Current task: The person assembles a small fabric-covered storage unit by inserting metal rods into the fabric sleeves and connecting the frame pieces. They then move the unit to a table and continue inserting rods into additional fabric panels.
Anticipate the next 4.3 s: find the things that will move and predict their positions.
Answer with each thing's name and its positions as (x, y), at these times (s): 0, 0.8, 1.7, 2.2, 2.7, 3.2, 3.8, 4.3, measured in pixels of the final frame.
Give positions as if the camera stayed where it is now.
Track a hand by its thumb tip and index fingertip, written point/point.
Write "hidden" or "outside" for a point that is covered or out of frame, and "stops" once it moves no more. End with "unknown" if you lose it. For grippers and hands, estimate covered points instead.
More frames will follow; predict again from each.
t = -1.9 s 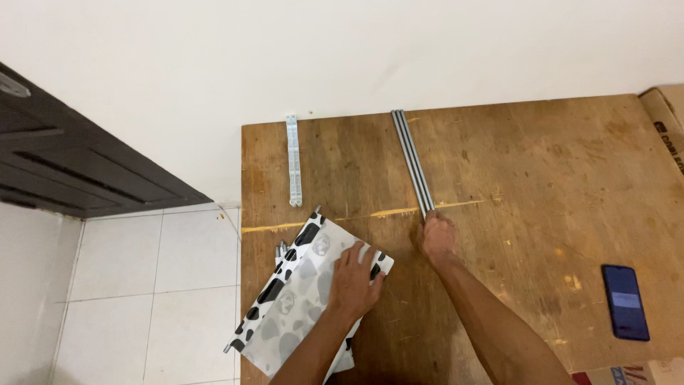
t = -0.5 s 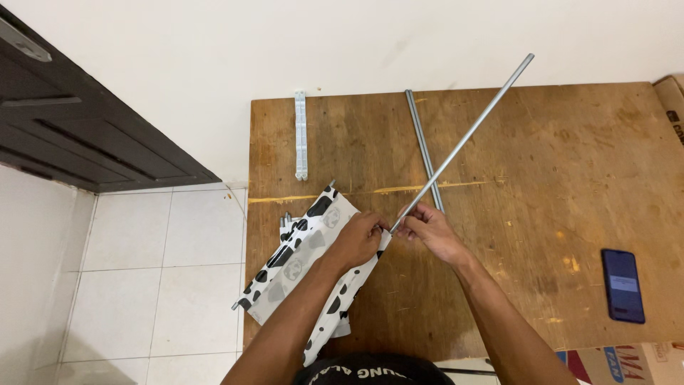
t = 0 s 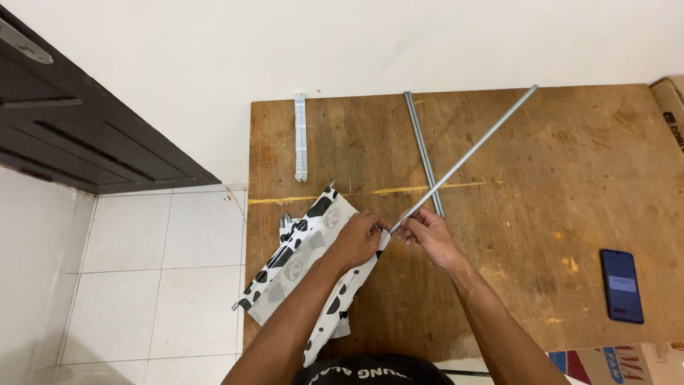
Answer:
single metal rod: (464, 159) (456, 153) (427, 162) (438, 161) (422, 185) (408, 221) (404, 236) (398, 254)
long cow-print fabric panel: (305, 273) (305, 272) (311, 258) (310, 266) (310, 271) (309, 271) (312, 267) (309, 276)
left hand: (375, 229)/(385, 230) (377, 229)/(385, 228) (384, 230)/(390, 230) (383, 233)/(392, 232) (383, 232)/(391, 232) (386, 233)/(393, 232) (389, 234)/(395, 235) (349, 222)/(342, 211)
right hand: (406, 220)/(401, 219) (395, 230)/(392, 233) (449, 111)/(471, 81) (480, 88)/(518, 51) (461, 117)/(461, 101) (422, 214)/(413, 201) (407, 236)/(400, 228) (394, 256)/(396, 244)

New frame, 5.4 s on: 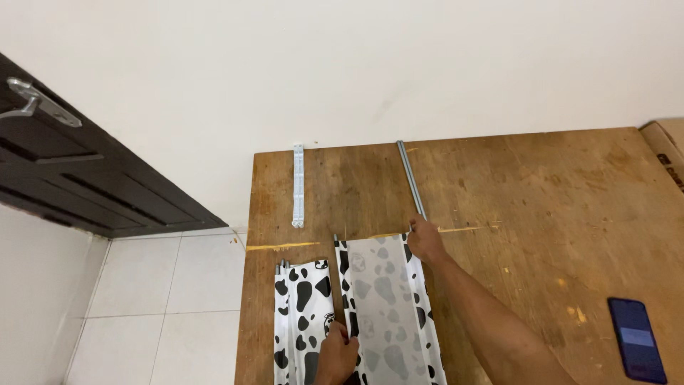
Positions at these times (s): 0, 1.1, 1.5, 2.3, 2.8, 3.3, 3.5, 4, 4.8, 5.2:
pair of metal rods: (414, 187) (420, 204) (400, 273) (359, 329) (357, 301) (347, 274) stops
pair of white plastic connector bars: (298, 186) (298, 186) (298, 186) (298, 186) (298, 186) (293, 188) (296, 188) (261, 240) (281, 314) (285, 318)
long cow-print fabric panel: (387, 315) (393, 303) (393, 306) (400, 299) stops
short cow-print fabric panel: (303, 319) (303, 319) (303, 319) (303, 319) (303, 319) (303, 319) (303, 319) (307, 321) (333, 346) (355, 343)
left hand: (353, 337)/(345, 334) (360, 334)/(350, 329) (361, 333)/(348, 324) (338, 340)/(336, 330) (307, 296)/(304, 292) (300, 226)/(280, 218) (292, 228)/(281, 221) (252, 286)/(244, 281) (289, 371)/(272, 358) (314, 380)/(303, 360)
right hand: (416, 232)/(411, 220) (423, 224)/(431, 224) (414, 291)/(419, 295) (401, 336)/(407, 334) (404, 335)/(420, 322) (389, 322)/(404, 303) (361, 330)/(373, 319) (321, 335)/(330, 327) (339, 366)/(337, 356) (370, 358)/(373, 350)

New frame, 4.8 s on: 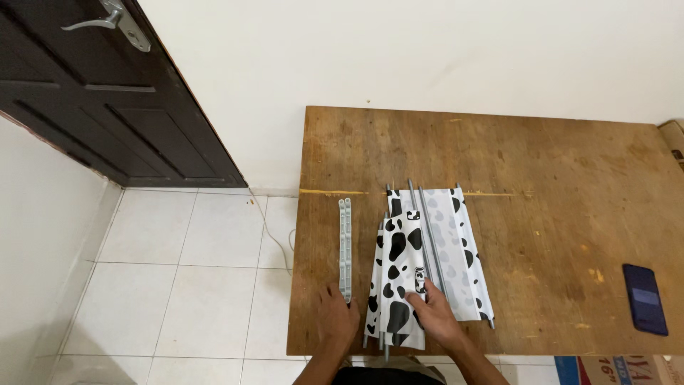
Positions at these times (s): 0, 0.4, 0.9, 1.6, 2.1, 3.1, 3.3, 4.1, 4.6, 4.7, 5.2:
short cow-print fabric panel: (400, 278) (415, 279) (413, 271) (412, 274) (421, 279) (419, 278) (433, 276) (438, 279) (423, 264) (412, 255) (275, 270)
short cow-print fabric panel: hidden hidden hidden (439, 253) (468, 273) (476, 265) (486, 252) hidden hidden hidden hidden
left hand: (353, 299)/(336, 289) (380, 307)/(367, 290) (391, 304)/(379, 298) (399, 307)/(381, 296) (397, 307)/(383, 296) (404, 302)/(396, 302) (404, 301)/(395, 299) (408, 306)/(387, 291) (392, 307)/(381, 299) (384, 310)/(373, 303) outside/(258, 383)
right hand: (408, 294)/(403, 287) (429, 293)/(427, 288) (420, 297)/(437, 276) (433, 291)/(439, 286) (483, 293)/(490, 285) (443, 291)/(449, 297) (479, 284)/(485, 289) (480, 288)/(490, 285) (473, 266)/(470, 262) (456, 258)/(453, 255) (283, 291)/(284, 286)

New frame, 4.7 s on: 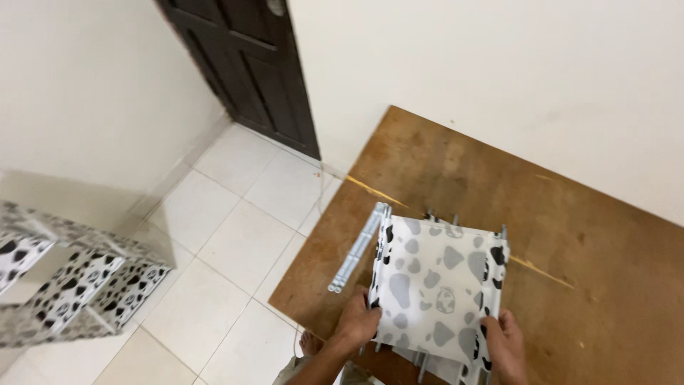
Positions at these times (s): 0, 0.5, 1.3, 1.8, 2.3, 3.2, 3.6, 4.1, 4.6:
short cow-print fabric panel: (437, 287) (308, 226) outside outside outside outside outside outside outside
left hand: (377, 309)/(373, 299) (258, 303)/(253, 295) outside outside outside outside outside outside outside
right hand: (483, 318)/(482, 315) (309, 244)/(313, 242) outside outside outside outside outside outside outside

